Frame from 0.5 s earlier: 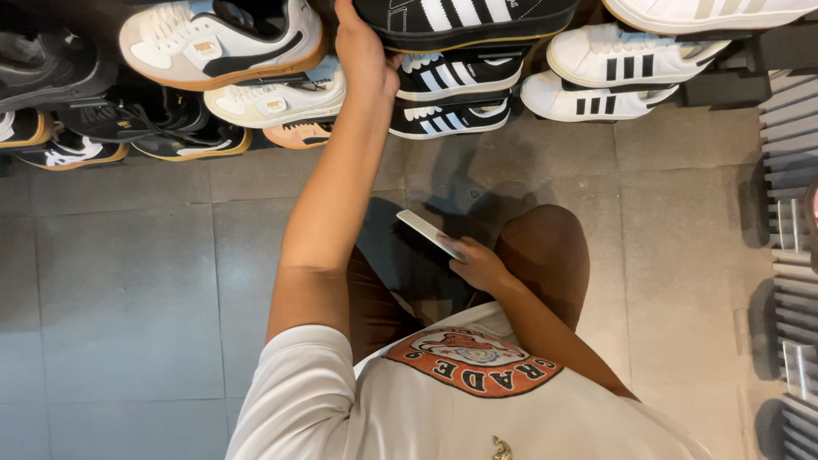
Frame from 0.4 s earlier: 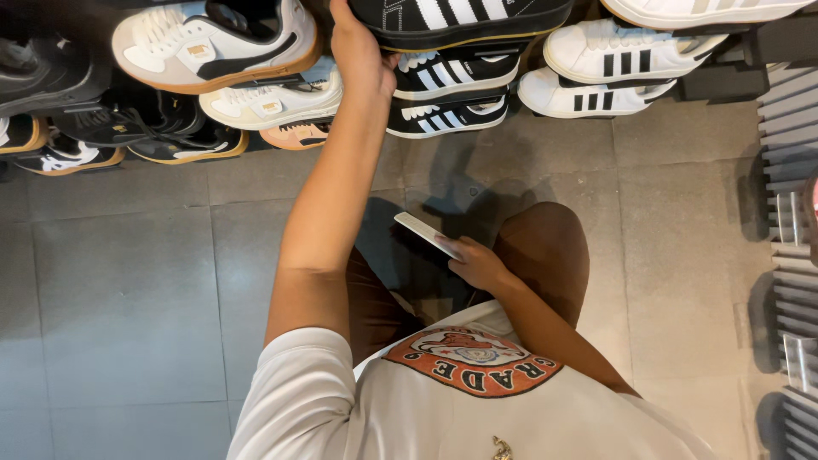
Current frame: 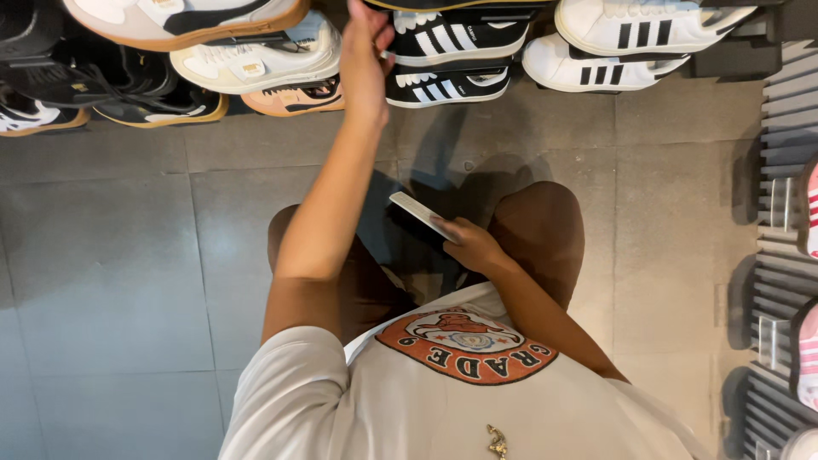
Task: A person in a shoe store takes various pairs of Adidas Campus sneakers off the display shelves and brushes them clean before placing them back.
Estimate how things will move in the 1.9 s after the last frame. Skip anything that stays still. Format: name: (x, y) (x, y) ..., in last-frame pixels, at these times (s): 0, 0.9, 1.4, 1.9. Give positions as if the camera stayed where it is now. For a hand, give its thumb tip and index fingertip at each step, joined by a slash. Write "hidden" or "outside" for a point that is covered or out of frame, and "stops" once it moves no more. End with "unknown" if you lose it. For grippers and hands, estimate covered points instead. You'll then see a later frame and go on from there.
cleaning brush with white handle and dark bristles: (421, 221) (461, 176) (459, 190) (513, 137)
black Adidas sneaker with white stripes and white laces: (454, 41) (452, 51) (422, 112) (370, 157)
left hand: (358, 14)/(371, 12) (410, 59)/(391, 67) (384, 142)/(354, 127) (341, 191)/(310, 174)
right hand: (447, 243)/(432, 218) (482, 208)/(481, 180) (468, 238)/(483, 204) (497, 188)/(512, 160)

